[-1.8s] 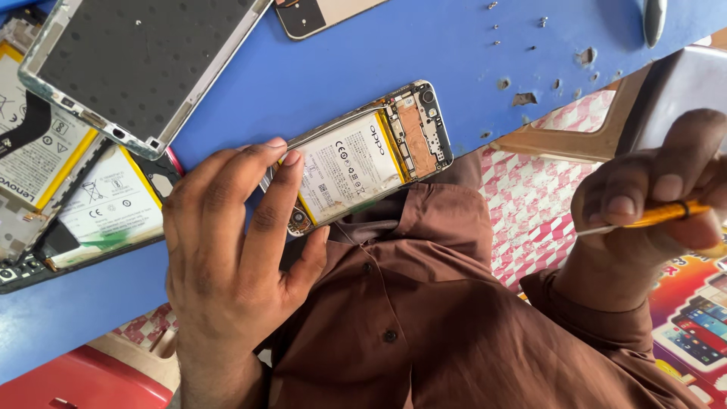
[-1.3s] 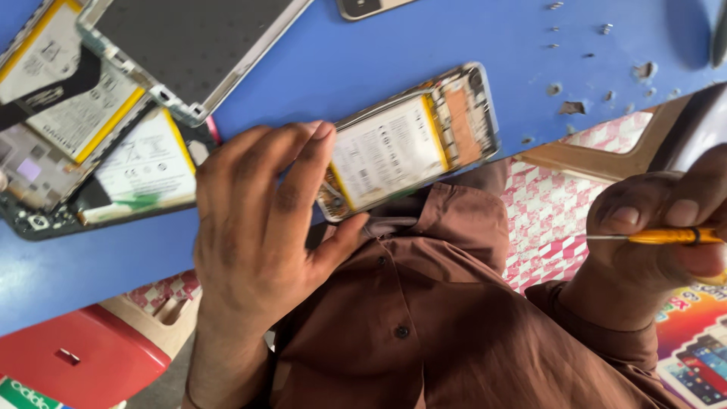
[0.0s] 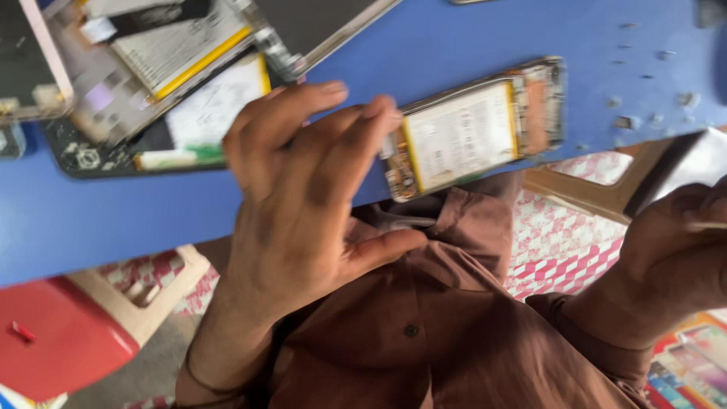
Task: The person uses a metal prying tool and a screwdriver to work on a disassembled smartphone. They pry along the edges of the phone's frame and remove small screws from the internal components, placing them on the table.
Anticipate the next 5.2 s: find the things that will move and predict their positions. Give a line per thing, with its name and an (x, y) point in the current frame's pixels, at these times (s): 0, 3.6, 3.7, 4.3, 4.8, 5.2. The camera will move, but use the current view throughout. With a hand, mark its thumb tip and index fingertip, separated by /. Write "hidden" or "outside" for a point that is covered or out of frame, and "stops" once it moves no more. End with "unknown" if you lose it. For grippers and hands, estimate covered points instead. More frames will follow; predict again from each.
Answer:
orange-handled screwdriver: (707, 226) outside outside hidden hidden hidden
grey toothbrush: hidden hidden outside (656, 162) (553, 203) (575, 170)
left hand: (432, 241)/(380, 117) (457, 203)/(445, 100) (458, 201)/(443, 102) (451, 191)/(447, 96) (456, 193)/(464, 146) (452, 194)/(462, 150)

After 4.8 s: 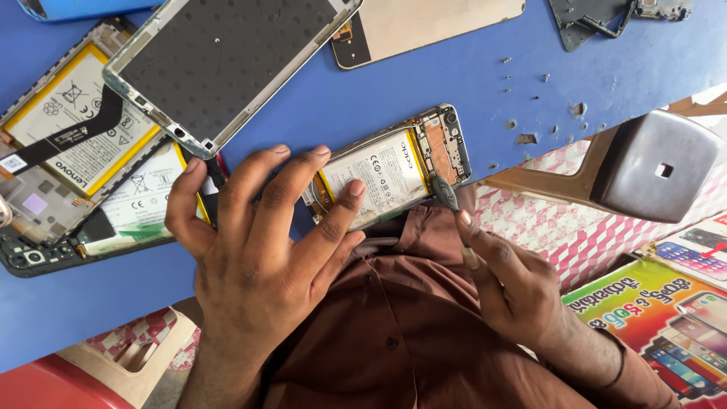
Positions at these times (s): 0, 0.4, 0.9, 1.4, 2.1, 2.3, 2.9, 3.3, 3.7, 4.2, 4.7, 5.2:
grey toothbrush: (460, 222) (477, 188) (438, 207) (401, 204) (439, 194) (448, 216) (643, 198) outside (680, 21) (608, 25) (698, 19) (572, 109)
left hand: (365, 230)/(357, 189) (364, 231)/(357, 193) (370, 233)/(357, 191) (366, 239)/(308, 168) (360, 233)/(350, 187) (353, 224)/(356, 190) (360, 220)/(371, 191) (376, 226)/(385, 179) (376, 227)/(380, 179) (378, 223)/(378, 178) (377, 219)/(376, 174) (376, 223)/(371, 176)
right hand: (476, 248)/(467, 208) (482, 235)/(477, 207) (441, 247)/(436, 218) (423, 250)/(408, 208) (451, 246)/(438, 207) (466, 257)/(465, 224) (621, 236)/(675, 186) outside (652, 50)/(701, 7) (611, 66)/(651, 28) (685, 46)/outside (726, 39)/outside

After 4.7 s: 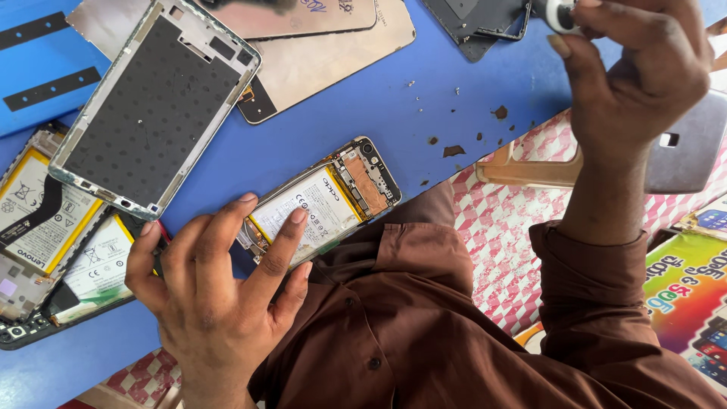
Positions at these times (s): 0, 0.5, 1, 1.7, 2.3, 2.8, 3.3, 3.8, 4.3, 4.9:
opened Oppo smartphone: (318, 206) (314, 205) (317, 208) (311, 213) (311, 211) (311, 209) (310, 205) (312, 211) (299, 218) (300, 215)
grey toothbrush: (557, 14) (471, 116) (408, 192) (405, 193) (383, 183) (384, 180) (367, 190) (393, 189) (391, 224) (339, 261)
left hand: (307, 253)/(298, 212) (305, 257)/(295, 215) (311, 256)/(297, 215) (311, 267)/(293, 221) (311, 265)/(296, 217) (308, 261)/(297, 210) (307, 258)/(296, 208) (310, 263)/(293, 219) (305, 267)/(275, 223) (308, 272)/(229, 216)
right hand: (556, 38)/(585, 11) (609, 18)/(615, 12) (448, 217)/(422, 183) (433, 216)/(406, 199) (425, 200)/(397, 181) (404, 196)/(384, 171) (408, 200)/(386, 178) (431, 219)/(401, 204) (433, 234)/(408, 220) (381, 259)/(354, 251)

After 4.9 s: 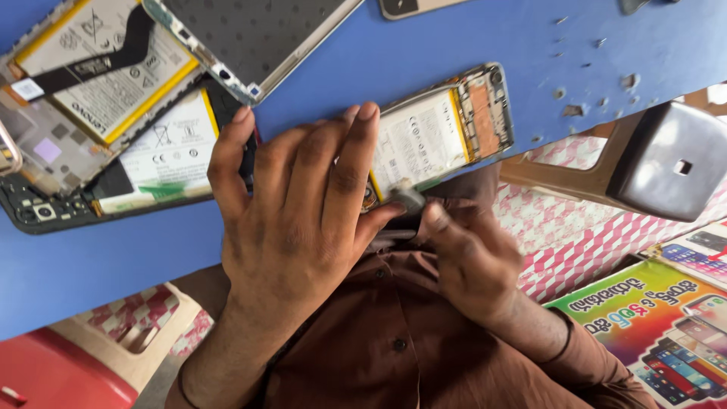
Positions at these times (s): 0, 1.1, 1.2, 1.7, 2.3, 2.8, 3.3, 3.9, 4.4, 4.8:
opened Oppo smartphone: (426, 136) (414, 137) (415, 136) (398, 142) (403, 138) (406, 144) (397, 145) (391, 143) (399, 144) (399, 146)
grey toothbrush: (418, 206) (394, 185) (390, 182) (388, 195) (423, 188) (394, 168) (367, 174) (379, 200) (371, 201) (369, 204)
left hand: (393, 208)/(363, 110) (382, 195)/(337, 111) (377, 191)/(334, 107) (358, 177)/(325, 93) (370, 187)/(331, 99) (371, 210)/(328, 107) (374, 208)/(313, 105) (369, 211)/(313, 106) (367, 202)/(325, 110) (362, 206)/(327, 116)
right hand: (459, 214)/(451, 195) (443, 217)/(411, 189) (443, 223)/(405, 191) (438, 227)/(396, 194) (460, 218)/(429, 194) (439, 202)/(404, 171) (424, 211)/(380, 174) (433, 230)/(389, 197) (425, 228)/(384, 201) (432, 229)/(392, 205)

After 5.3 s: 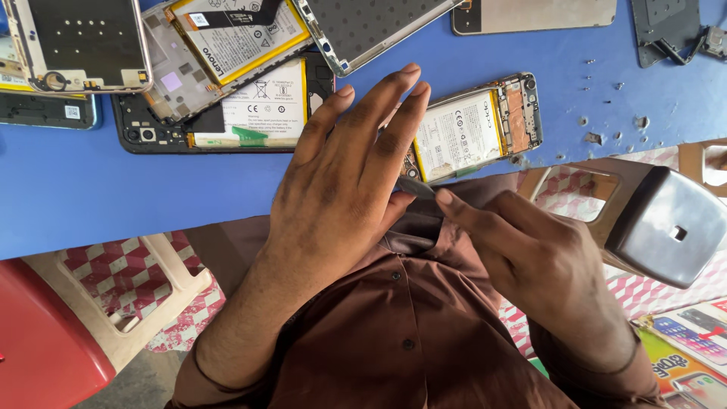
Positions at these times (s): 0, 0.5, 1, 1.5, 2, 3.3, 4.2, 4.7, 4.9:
opened Oppo smartphone: (463, 130) (466, 133) (465, 135) (468, 134) (473, 131) (506, 158) (505, 160) (510, 150) (503, 147)
grey toothbrush: (426, 191) (431, 192) (469, 194) (447, 201) (459, 209) (491, 207) (656, 165) (462, 201) (528, 185)
left hand: (410, 196)/(419, 91) (409, 196)/(424, 100) (411, 198)/(426, 109) (409, 202)/(429, 128) (409, 199)/(435, 132) (450, 197)/(464, 161) (451, 193)/(464, 156) (448, 186)/(456, 149) (443, 184)/(453, 143)
right hand: (472, 219)/(441, 187) (474, 225)/(444, 192) (495, 225)/(489, 206) (479, 232)/(461, 205) (480, 228)/(472, 208) (517, 222)/(531, 210) (608, 192)/(642, 165) (501, 215)/(502, 196) (519, 194)/(532, 179)

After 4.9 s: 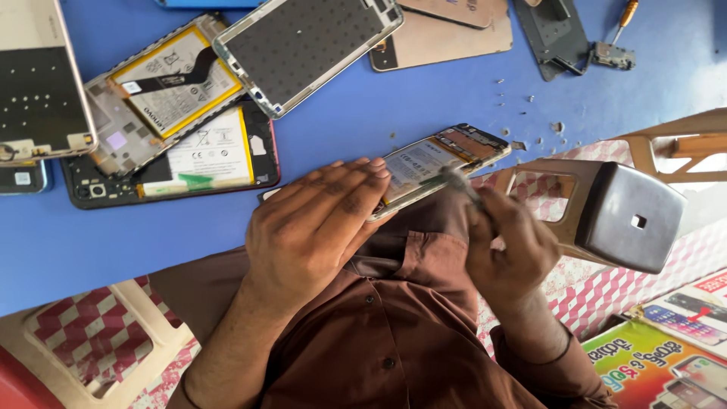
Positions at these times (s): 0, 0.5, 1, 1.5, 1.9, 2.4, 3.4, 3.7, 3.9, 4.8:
opened Oppo smartphone: (429, 168) (423, 166) (432, 172) (423, 177) (414, 182) (410, 169) (405, 166) (412, 164) (423, 189) (427, 212)
grey toothbrush: (471, 195) (499, 185) (568, 162) (489, 199) (481, 203) (450, 231) (471, 213) (451, 226) (484, 220) (465, 275)
left hand: (384, 208)/(382, 171) (377, 212)/(374, 173) (383, 201)/(390, 177) (367, 197)/(387, 177) (375, 210)/(380, 183) (393, 217)/(373, 171) (448, 235)/(436, 171) (438, 192)/(455, 162) (447, 212)/(464, 187) (450, 236)/(456, 217)
right hand: (466, 205)/(473, 190) (482, 197)/(489, 189) (558, 179)/(563, 167) (501, 208)/(504, 192) (497, 207)/(501, 192) (470, 235)/(473, 221) (476, 212)/(486, 200) (464, 228)/(472, 215) (473, 232)/(481, 218) (497, 249)/(494, 251)

